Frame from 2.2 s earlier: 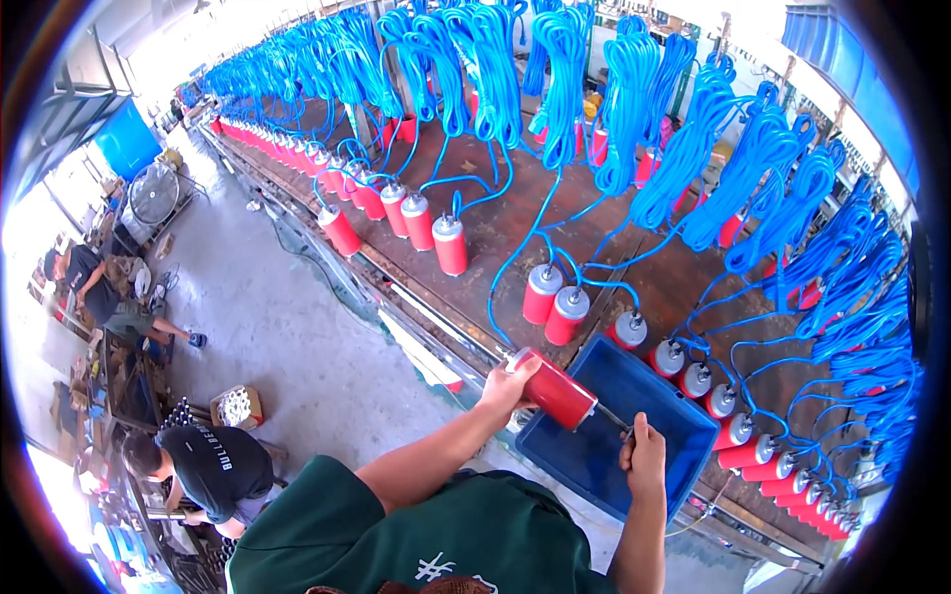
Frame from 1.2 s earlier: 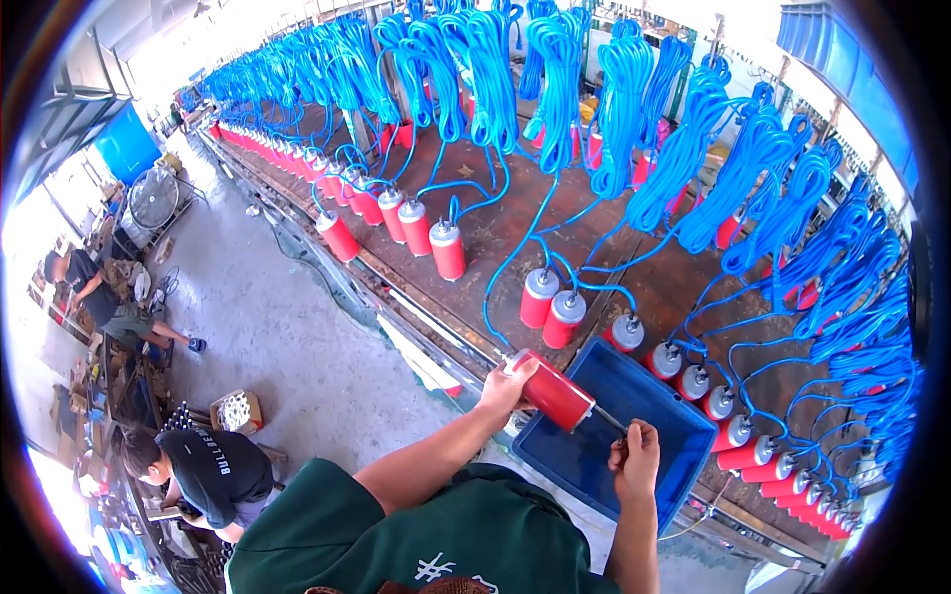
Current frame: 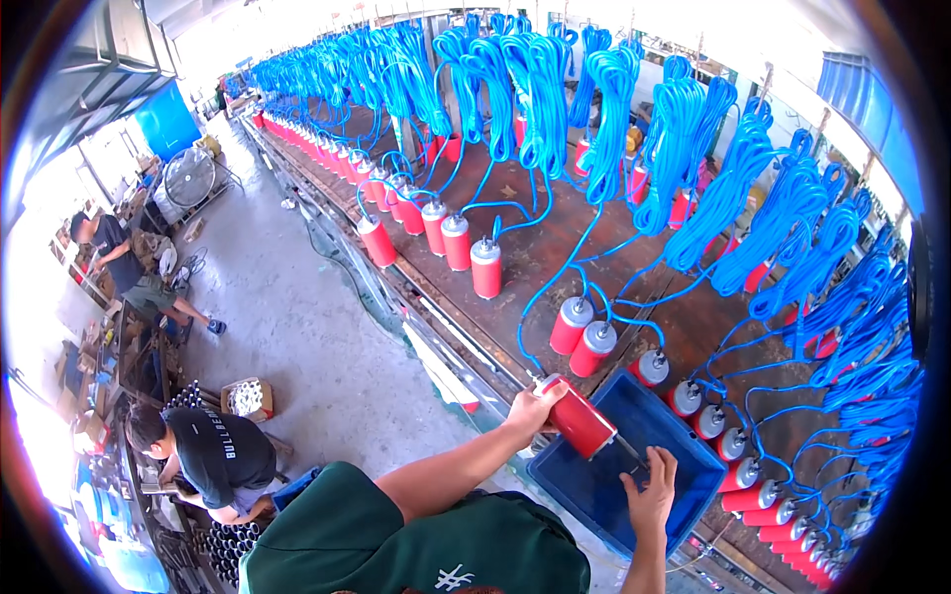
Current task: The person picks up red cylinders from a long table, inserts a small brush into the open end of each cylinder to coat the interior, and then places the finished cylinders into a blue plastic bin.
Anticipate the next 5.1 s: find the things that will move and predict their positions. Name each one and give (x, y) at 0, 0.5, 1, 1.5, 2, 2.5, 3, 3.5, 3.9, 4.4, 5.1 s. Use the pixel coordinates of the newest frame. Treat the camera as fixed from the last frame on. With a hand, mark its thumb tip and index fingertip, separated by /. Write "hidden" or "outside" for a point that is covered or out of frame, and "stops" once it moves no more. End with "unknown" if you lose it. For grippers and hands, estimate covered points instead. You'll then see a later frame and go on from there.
red cylinder with blue cable: (575, 417) (570, 416) (552, 403) (544, 397) (550, 401) (561, 407) (563, 408) (560, 407) (563, 407) (626, 448) (614, 458)
metal T-handle valve rod: (632, 453) (624, 449) (610, 442) (603, 436) (610, 438) (622, 445) (623, 444) (622, 441) (625, 439) (666, 482) (657, 490)
metal air nozzle with hose: (704, 552) (720, 539) (733, 526) (710, 530) (718, 565) (641, 501) (637, 495) (638, 490) (688, 512) (716, 552) (728, 521)
left hand: (566, 381)/(556, 389) (558, 377)/(551, 387) (535, 364)/(535, 371) (525, 355)/(526, 364) (532, 361)/(534, 370) (544, 368)/(546, 380) (547, 371)/(549, 382) (543, 372)/(545, 381) (546, 373)/(541, 376) (628, 422)/(607, 408) (590, 453)/(589, 447)
right hand: (628, 478)/(648, 452) (628, 468)/(641, 447) (724, 519)/(726, 517) (694, 537)/(708, 536) (735, 557)/(745, 543) (658, 466)/(649, 463) (655, 461)/(648, 456) (657, 456)/(648, 454) (698, 496)/(705, 483) (719, 537)/(710, 544) (710, 525)/(725, 521)

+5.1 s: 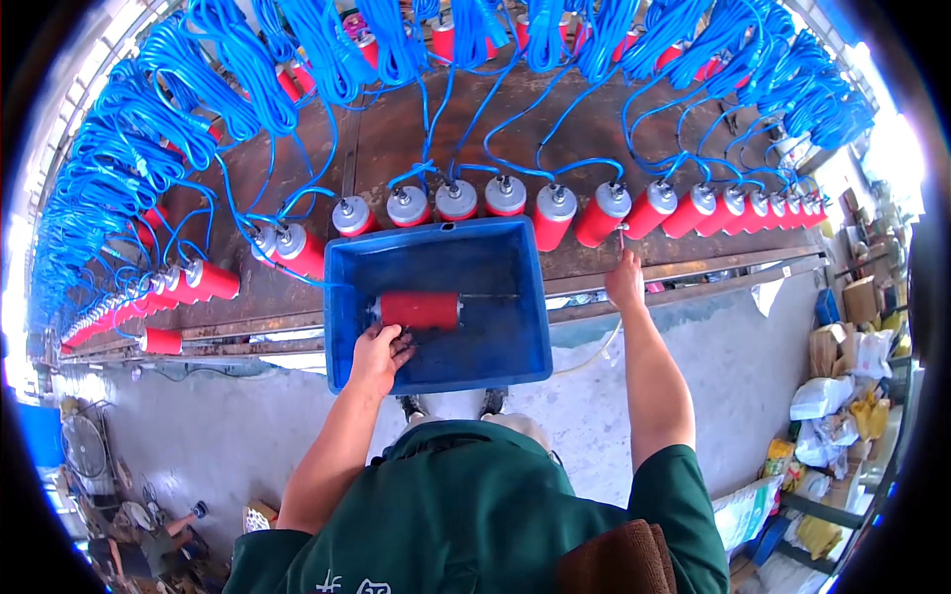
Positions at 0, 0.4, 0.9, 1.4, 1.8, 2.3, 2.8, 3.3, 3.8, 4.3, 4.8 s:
left hand: (397, 325)/(398, 319) (417, 354)/(411, 332) (411, 355)/(409, 347) (416, 358)/(416, 350) (416, 357)/(416, 350) (416, 357)/(416, 350) (416, 357)/(416, 350) (415, 356)/(415, 348) (415, 355)/(415, 349) (414, 355)/(415, 349) (414, 342)/(415, 328)
right hand: (610, 267)/(622, 251) (614, 282)/(622, 260) (543, 325)/(548, 303) (542, 326)/(545, 303) (541, 327)/(544, 310) stops

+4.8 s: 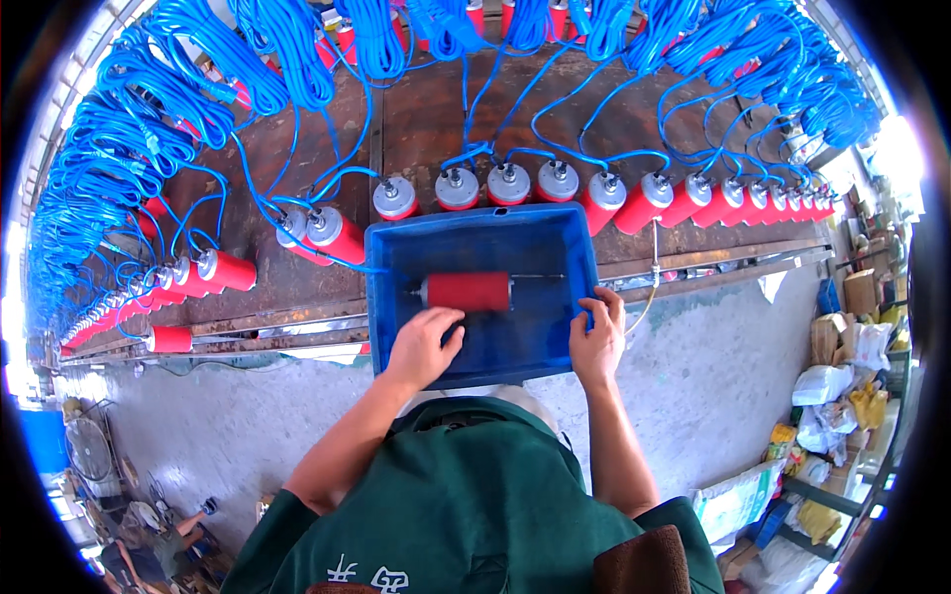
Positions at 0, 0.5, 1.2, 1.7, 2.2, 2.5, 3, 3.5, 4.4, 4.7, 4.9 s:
red cylinder with blue cable: (467, 291) (470, 291) (437, 294) (385, 310) (371, 317) (371, 314) (374, 316) (375, 319) (395, 321) stops
metal T-handle valve rod: (538, 276) (531, 275) (507, 291) (465, 296) (441, 300) (437, 299) (434, 299) (443, 300) (470, 293) stops
left hand: (462, 331)/(462, 316) (462, 316)/(474, 265) (422, 317)/(460, 265) (374, 338)/(407, 281) (364, 339)/(382, 291) (364, 339)/(381, 289) (365, 339)/(381, 289) (370, 344)/(390, 294) (390, 341)/(413, 288) (399, 343)/(420, 287) (402, 342)/(421, 287)
right hand: (584, 314)/(584, 303) (577, 314)/(577, 302) (574, 309)/(574, 297) (474, 301)/(494, 302) (443, 311)/(449, 309) (450, 305)/(442, 285) (449, 282)/(447, 289) (460, 315)/(476, 304) (493, 307)/(481, 291) (475, 307)/(487, 307) (471, 302)/(483, 298)

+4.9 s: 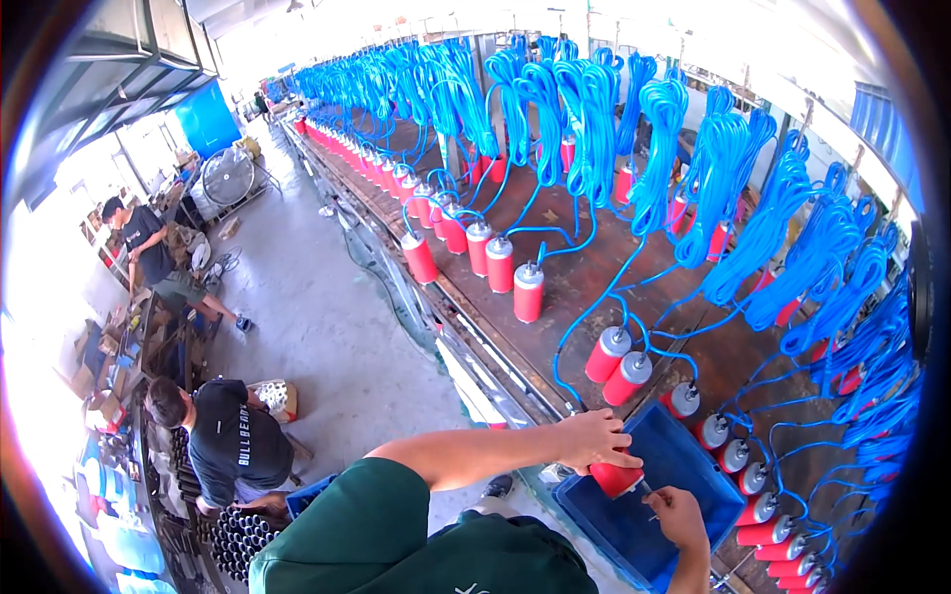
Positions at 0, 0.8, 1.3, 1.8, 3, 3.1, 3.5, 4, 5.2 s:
red cylinder with blue cable: (611, 465) (611, 467) (612, 470) (610, 467) (562, 360) (562, 353) (559, 321) stops
red cylinder with blue cable: (606, 355) (606, 355) (606, 355) (606, 355) (606, 355) (606, 355) (606, 355) (606, 355) (580, 374)
metal T-handle valve rod: (651, 492) (649, 491) (646, 491) (658, 493) (660, 520) (662, 527) (651, 554) (646, 548) (650, 547)
left hand: (584, 475)/(643, 463) (586, 475)/(643, 463) (584, 471)/(640, 465) (583, 472)/(640, 464) (572, 365)/(558, 337) (570, 359)/(555, 327) (570, 329)/(561, 291) (568, 332)/(556, 291) (582, 385)/(569, 351)
right hand: (650, 498)/(653, 502) (643, 496)/(649, 500) (641, 497)/(656, 492) (656, 494)/(663, 494) (642, 506)/(663, 492) (648, 513)/(665, 502) (644, 536)/(655, 533) (638, 534)/(643, 534) (636, 555)/(641, 552)

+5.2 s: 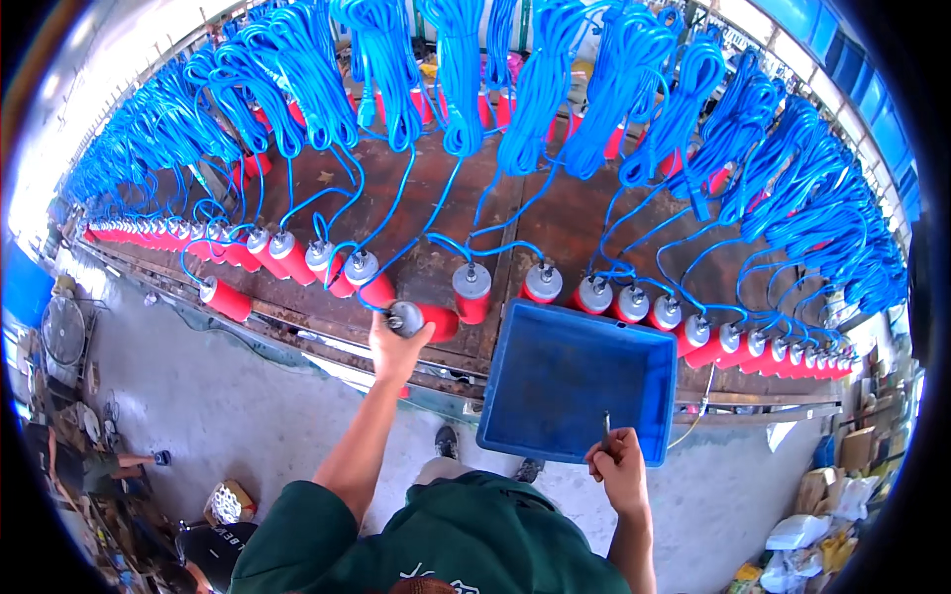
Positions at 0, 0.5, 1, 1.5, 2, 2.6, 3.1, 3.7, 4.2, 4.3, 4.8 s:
red cylinder with blue cable: (422, 321) (473, 375) stops
metal T-handle valve rod: (606, 432) (583, 421) (562, 393) (553, 386) (555, 384) (556, 382) (555, 383) (549, 381) (557, 383) stops
left hand: (433, 326)/(401, 302) (432, 347)/(439, 351) (431, 344)/(451, 353) stops
right hand: (599, 447)/(602, 441) (592, 433)/(597, 419) (579, 402)/(579, 392) (566, 395)/(567, 384) (570, 383)/(576, 378) (569, 386)/(576, 384) (582, 384)/(573, 393) (579, 379)/(570, 402) (579, 387)/(582, 380) (579, 394)/(581, 376) (588, 386)/(583, 366)

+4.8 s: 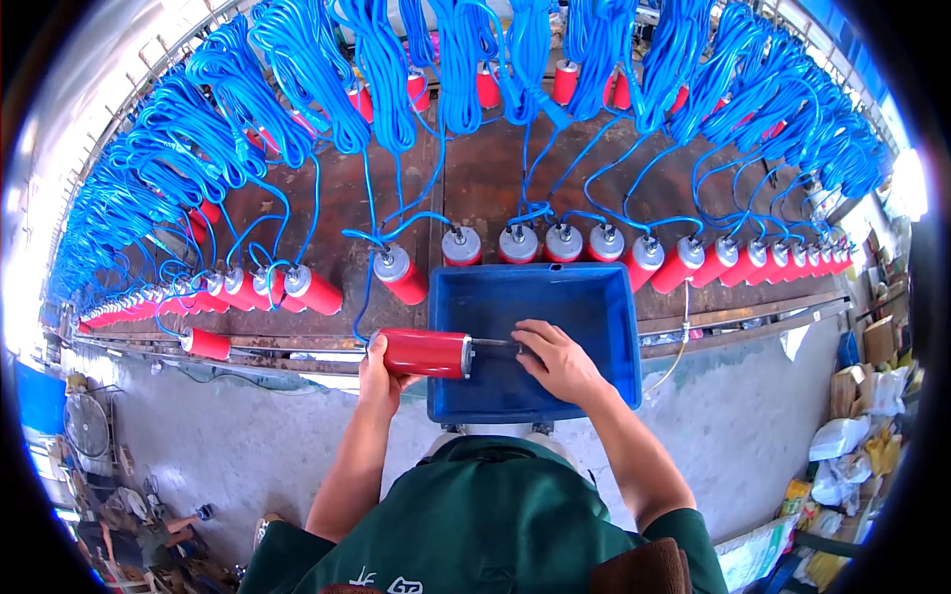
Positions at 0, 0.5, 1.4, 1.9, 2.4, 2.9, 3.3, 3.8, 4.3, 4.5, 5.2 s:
red cylinder with blue cable: (422, 353) (422, 353) (427, 353) (432, 352) (440, 346) (403, 353) (398, 355) (413, 353) (423, 351) stops
metal T-handle valve rod: (499, 343) (500, 342) (502, 340) (505, 335) (511, 333) (480, 341) (472, 339) (492, 337) (502, 332) stops
metal air nozzle with hose: (687, 310) (687, 310) (687, 310) (687, 310) (687, 310) (688, 307) (688, 314) (657, 352) (550, 361) (543, 360) (542, 360)
left hand: (376, 333)/(399, 335) (377, 336)/(399, 337) (381, 337)/(401, 337) (384, 337)/(402, 336) (392, 333)/(406, 334) (357, 340)/(374, 335) (351, 342)/(369, 337) (364, 336)/(386, 336) (375, 338)/(400, 336) stops
right hand: (528, 340)/(519, 320) (515, 347)/(515, 326) (521, 343)/(525, 330) (523, 327)/(526, 341) (532, 317)/(530, 355) (678, 323)/(686, 319) (674, 326)/(671, 321) (649, 331)/(649, 315) (550, 322)/(537, 323) stops

